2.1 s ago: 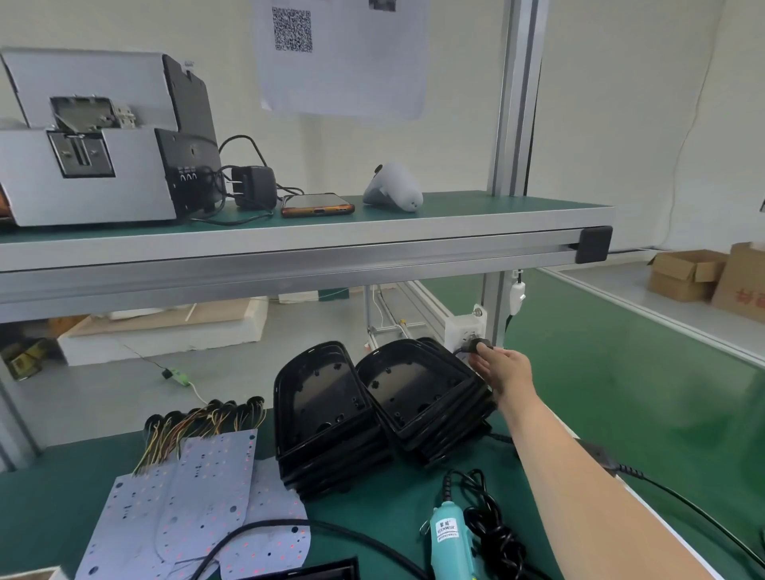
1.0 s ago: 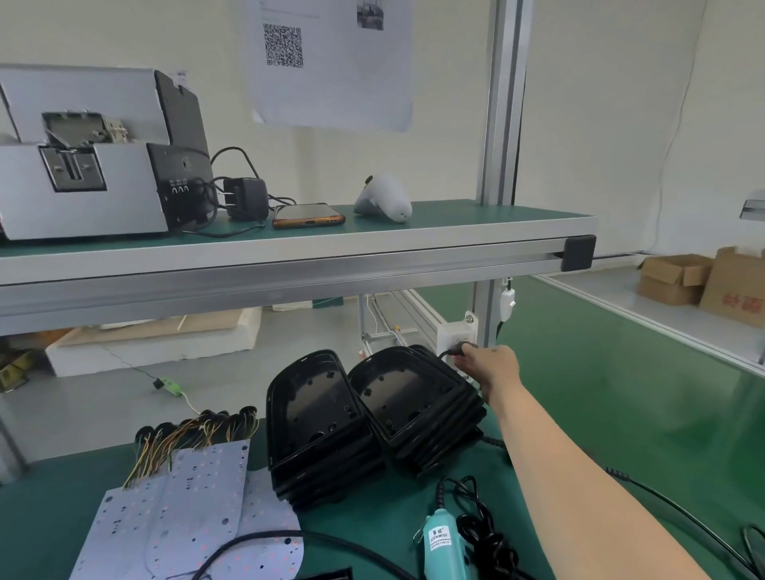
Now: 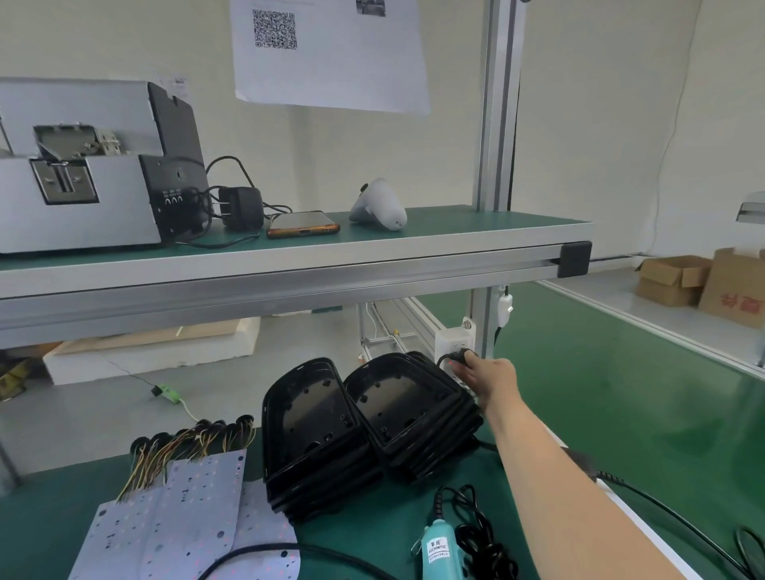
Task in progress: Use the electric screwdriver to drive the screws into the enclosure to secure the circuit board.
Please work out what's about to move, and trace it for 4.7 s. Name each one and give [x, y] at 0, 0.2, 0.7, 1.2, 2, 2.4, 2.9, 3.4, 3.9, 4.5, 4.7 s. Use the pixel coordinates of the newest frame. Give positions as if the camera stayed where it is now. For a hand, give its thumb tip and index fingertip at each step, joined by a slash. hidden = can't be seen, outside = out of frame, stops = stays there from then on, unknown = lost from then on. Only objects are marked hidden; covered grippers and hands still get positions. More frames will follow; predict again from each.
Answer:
teal electric screwdriver: [441, 555] [441, 555] [441, 555] [441, 555] [441, 555] [441, 555] [441, 555] [441, 555] outside outside [440, 557]

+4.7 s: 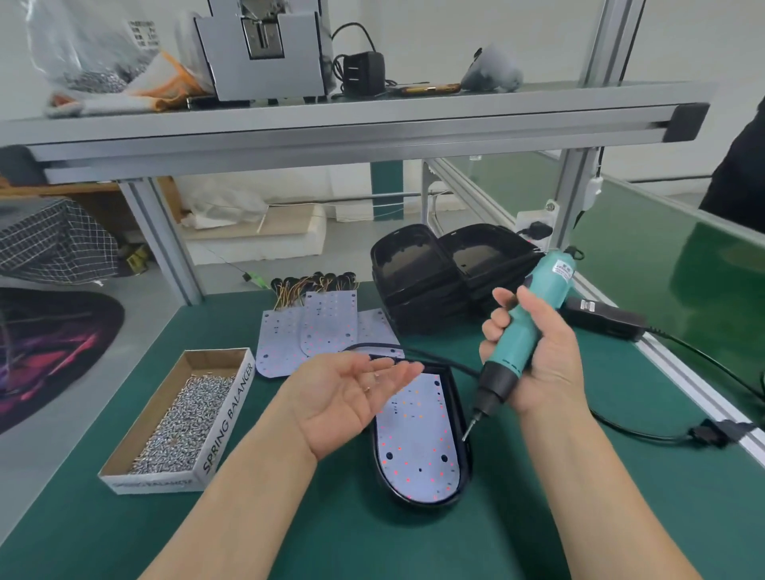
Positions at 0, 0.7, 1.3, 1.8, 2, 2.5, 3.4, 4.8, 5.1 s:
teal electric screwdriver: [522, 334] [544, 298] [548, 286] [549, 283] [547, 292] [533, 285] [495, 291] [503, 290] [527, 274]
small silver screw: hidden [424, 364] [424, 359] [425, 363] [428, 365] [445, 380] hidden hidden hidden
left hand: [374, 366]/[396, 365] [419, 374]/[430, 363] [422, 377]/[429, 364] [419, 374]/[424, 363] [421, 375]/[426, 361] [397, 371]/[357, 405] [401, 406]/[390, 411] [401, 399]/[392, 405] [354, 357]/[354, 384]
right hand: [507, 292]/[493, 298] [520, 257]/[536, 267] [517, 250]/[537, 260] [513, 253]/[529, 269] [519, 259]/[534, 273] [499, 263]/[512, 276] [462, 280]/[474, 289] [466, 267]/[477, 287] [491, 246]/[505, 263]

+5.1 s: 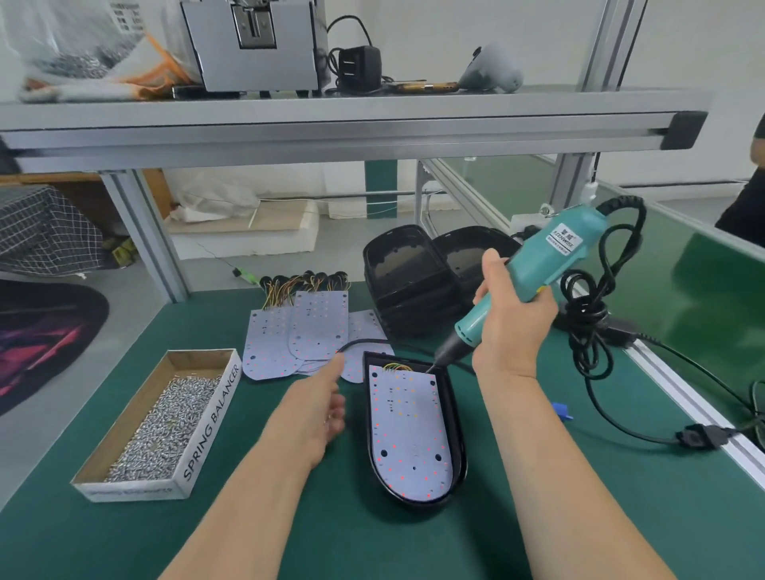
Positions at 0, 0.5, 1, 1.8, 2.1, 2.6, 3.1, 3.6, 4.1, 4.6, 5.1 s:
teal electric screwdriver: [522, 280] [519, 290] [518, 282] [526, 291] [528, 296] [531, 300] [533, 305] [536, 302] [523, 322] [493, 350] [491, 350]
small silver screw: hidden hidden [384, 367] [394, 376] [397, 380] [397, 384] [399, 374] [403, 382] [430, 440] [416, 471] [417, 470]
left hand: [344, 361]/[343, 388] [349, 369]/[356, 374] [384, 382]/[395, 374] [392, 392]/[405, 370] [395, 391]/[406, 372] [394, 391]/[407, 374] [394, 380]/[417, 355] [396, 396]/[391, 365] [402, 427]/[395, 433] stops
right hand: [487, 251]/[501, 269] [495, 250]/[502, 270] [493, 239]/[499, 260] [497, 248]/[503, 270] [502, 251]/[512, 274] [507, 255]/[516, 277] [517, 261]/[521, 280] [509, 258]/[515, 278] [481, 297]/[498, 325] [450, 326]/[464, 352] [447, 328]/[460, 359]

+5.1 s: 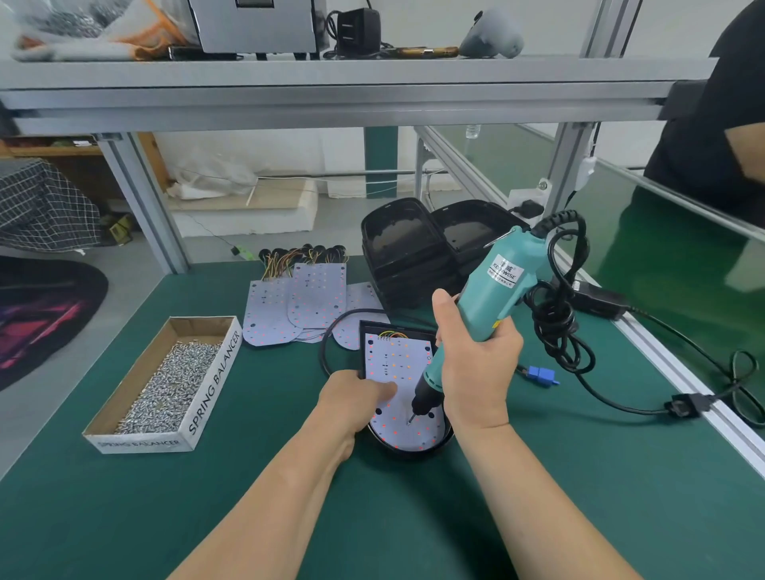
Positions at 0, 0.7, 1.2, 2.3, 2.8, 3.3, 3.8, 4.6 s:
teal electric screwdriver: [482, 312] [470, 312] [525, 276] [527, 264] [534, 251] [532, 250] [529, 254] [521, 254]
left hand: [392, 391]/[388, 394] [394, 389]/[387, 391] [400, 370]/[387, 394] [368, 339]/[376, 330] [389, 332]/[399, 333] [396, 338]/[406, 332] [398, 344]/[407, 337] [392, 354]/[368, 344]
right hand: [440, 291]/[452, 321] [428, 296]/[442, 326] [490, 244]/[501, 265] [500, 229]/[506, 250] [507, 215]/[514, 234] [507, 216]/[514, 234] [503, 223]/[510, 241] [495, 226]/[502, 245]

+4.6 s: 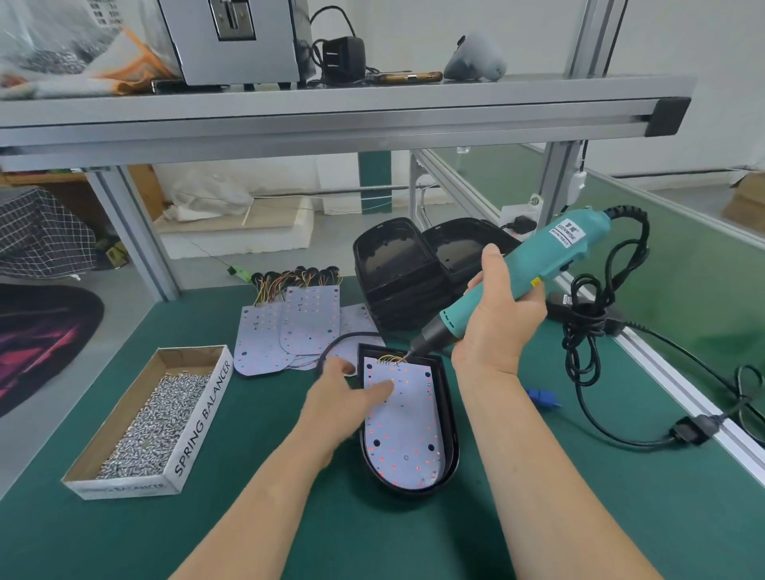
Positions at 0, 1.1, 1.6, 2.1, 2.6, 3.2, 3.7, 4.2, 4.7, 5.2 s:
teal electric screwdriver: [514, 277] [414, 277] [400, 276] [426, 273] [563, 337] [535, 393] [542, 392] stops
black enclosure with white circuit board: [406, 420] [402, 427] [399, 427] [399, 424] [403, 416] [362, 419] [365, 421] [359, 418] [382, 395] [440, 375]
small silver screw: [398, 364] [368, 379] hidden hidden hidden hidden hidden hidden hidden hidden
left hand: [387, 381]/[362, 372] [384, 398]/[384, 388] [390, 395]/[390, 383] [390, 395]/[390, 381] [377, 398]/[380, 384] [337, 401]/[340, 393] [344, 409]/[328, 420] [332, 413]/[330, 408] [360, 379]/[343, 371] [390, 341]/[394, 349]
right hand: [486, 249]/[495, 268] [389, 258]/[401, 276] [371, 264]/[389, 283] [399, 248]/[408, 265] [543, 301]/[556, 316] [522, 363]/[544, 373] [448, 356]/[451, 334] [422, 354]/[423, 370] [396, 383]/[390, 366] [454, 379]/[447, 359]

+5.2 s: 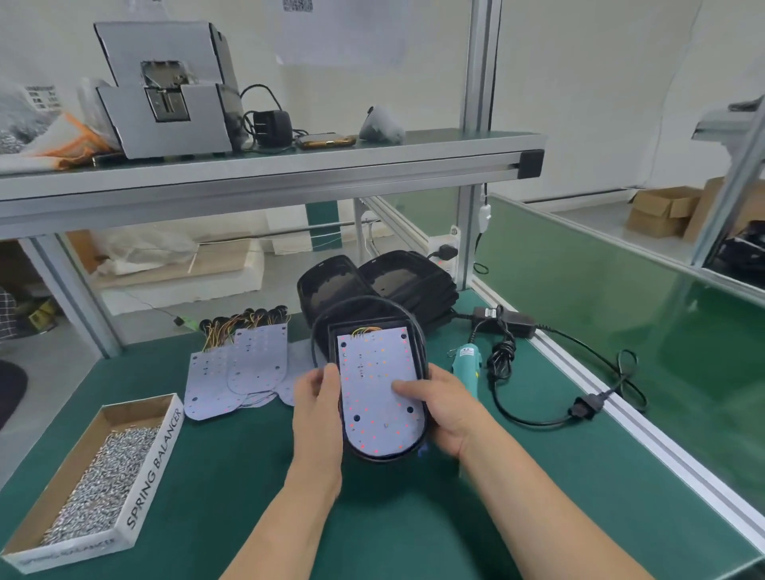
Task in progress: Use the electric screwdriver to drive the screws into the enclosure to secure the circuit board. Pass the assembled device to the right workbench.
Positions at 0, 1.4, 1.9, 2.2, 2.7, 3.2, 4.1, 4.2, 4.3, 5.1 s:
black enclosure with white circuit board: [379, 389] outside outside outside outside outside outside outside hidden hidden
right hand: [392, 392]/[385, 375] outside outside outside outside outside [395, 370]/[401, 336] [377, 380]/[377, 347] [366, 390]/[361, 360] [365, 417]/[350, 414]

